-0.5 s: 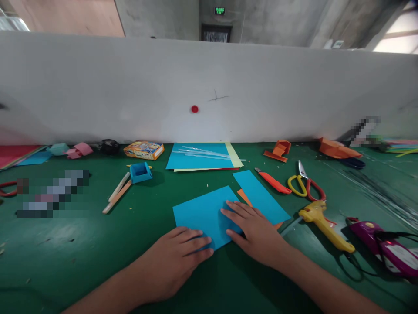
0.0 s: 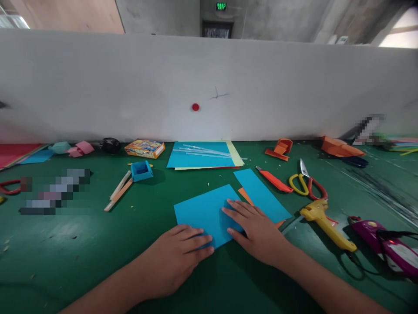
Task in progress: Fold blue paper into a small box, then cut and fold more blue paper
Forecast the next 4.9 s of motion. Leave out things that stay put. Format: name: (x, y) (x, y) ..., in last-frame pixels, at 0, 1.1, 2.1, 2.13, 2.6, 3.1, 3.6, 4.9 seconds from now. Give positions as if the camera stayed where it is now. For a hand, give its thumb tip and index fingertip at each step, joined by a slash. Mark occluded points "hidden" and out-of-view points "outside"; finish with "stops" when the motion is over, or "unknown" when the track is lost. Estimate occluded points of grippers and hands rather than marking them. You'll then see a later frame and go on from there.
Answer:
left hand: (198, 262)/(217, 252) (195, 259)/(216, 252) (200, 260)/(215, 252) (200, 261)/(215, 252) (194, 258)/(215, 252) (196, 265)/(215, 254) (190, 265)/(193, 276) (197, 261)/(198, 267)

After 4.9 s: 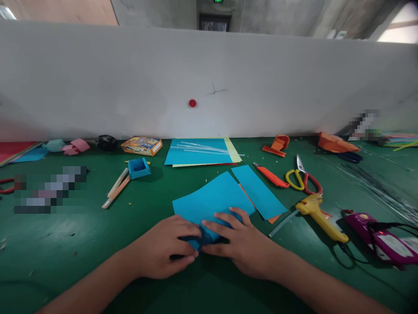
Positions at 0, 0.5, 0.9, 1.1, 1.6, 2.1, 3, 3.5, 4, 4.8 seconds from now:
large blue paper sheet: (210, 207) (210, 210) (211, 212) (211, 214) (211, 213) (208, 208) (191, 202) (192, 198) (197, 215) (198, 217)
left hand: (195, 255)/(196, 261) (194, 256)/(196, 261) (193, 255)/(196, 260) (193, 254)/(196, 260) (191, 256)/(203, 245) (179, 229)/(188, 227) (176, 209)/(174, 187) (179, 231)/(185, 202) (175, 210)/(166, 214) (177, 222)/(191, 218)
right hand: (226, 250)/(201, 251) (249, 230)/(228, 237) (270, 217)/(251, 224) (269, 214)/(254, 221) (254, 215)/(240, 208) (249, 221)/(244, 223) (241, 207)/(232, 204) (243, 211)/(234, 212) (236, 230)/(225, 224) (235, 250)/(219, 236)

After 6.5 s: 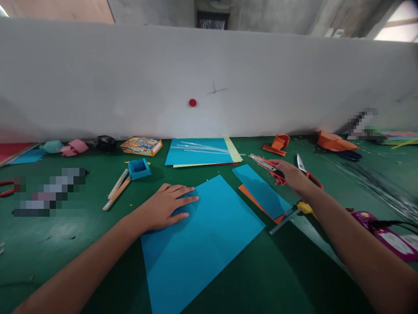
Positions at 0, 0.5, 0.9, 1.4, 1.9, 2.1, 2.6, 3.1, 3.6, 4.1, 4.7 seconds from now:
large blue paper sheet: (195, 233) (196, 230) (196, 230) (199, 230) (218, 228) (222, 232) (224, 234) stops
orange utility knife: (268, 167) (251, 181) (245, 188) (244, 196) (242, 207) (240, 205) (229, 213) (213, 223) stops
left hand: (188, 213)/(199, 198) (189, 213)/(198, 196) (188, 211)/(196, 194) (186, 213)/(186, 199) (201, 226)/(202, 199) (192, 225)/(198, 194) (190, 238)/(198, 198) (192, 240)/(199, 199) (192, 241)/(200, 199) (193, 241)/(201, 202) (192, 243)/(202, 208)
right hand: (277, 164)/(266, 164) (255, 189)/(244, 184) (249, 195)/(239, 189) (247, 199)/(249, 205) (244, 208)/(241, 207) (245, 208)/(236, 199) (237, 214)/(227, 203) (224, 228)/(212, 216) stops

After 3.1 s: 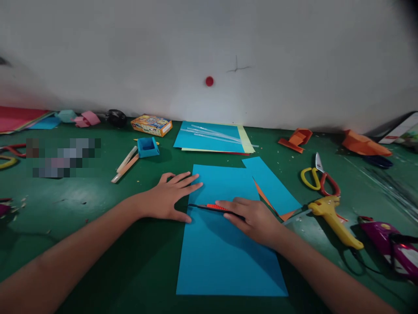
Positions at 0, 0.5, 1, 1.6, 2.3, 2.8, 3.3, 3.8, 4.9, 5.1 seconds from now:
left hand: (192, 222)/(203, 184) (192, 223)/(204, 184) (193, 222)/(205, 187) (192, 225)/(206, 193) (191, 228)/(206, 193) unknown

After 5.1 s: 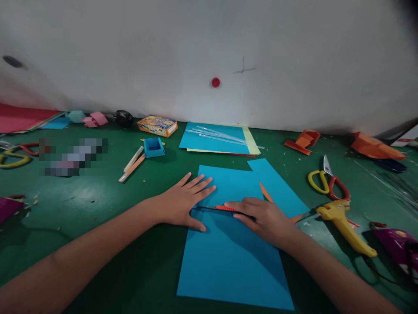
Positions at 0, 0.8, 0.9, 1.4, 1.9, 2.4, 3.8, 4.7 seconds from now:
orange utility knife: (225, 209) (228, 208) (229, 209) (230, 209) (232, 208) (234, 208) (239, 207) (243, 206)
right hand: (236, 214)/(224, 203) (239, 214)/(226, 203) (239, 214)/(226, 202) (240, 214)/(227, 202) (241, 213)/(229, 202) (243, 213)/(230, 201) (248, 211)/(235, 200) (252, 211)/(238, 200)

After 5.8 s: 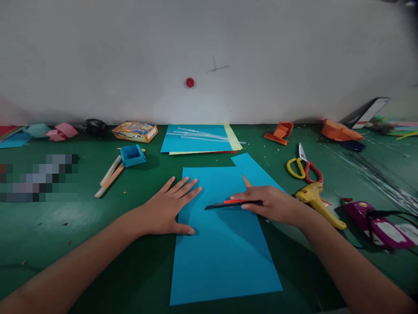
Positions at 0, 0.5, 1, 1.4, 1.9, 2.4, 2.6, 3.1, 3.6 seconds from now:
orange utility knife: (234, 203) (236, 203) (239, 202) (242, 202) (245, 202) (249, 202) (251, 202) (258, 200) (262, 200)
right hand: (242, 207)/(229, 198) (244, 206)/(231, 197) (247, 206)/(234, 196) (250, 207)/(236, 197) (254, 207)/(240, 196) (258, 207)/(243, 196) (259, 206)/(246, 197) (268, 205)/(253, 197) (271, 204)/(257, 196)

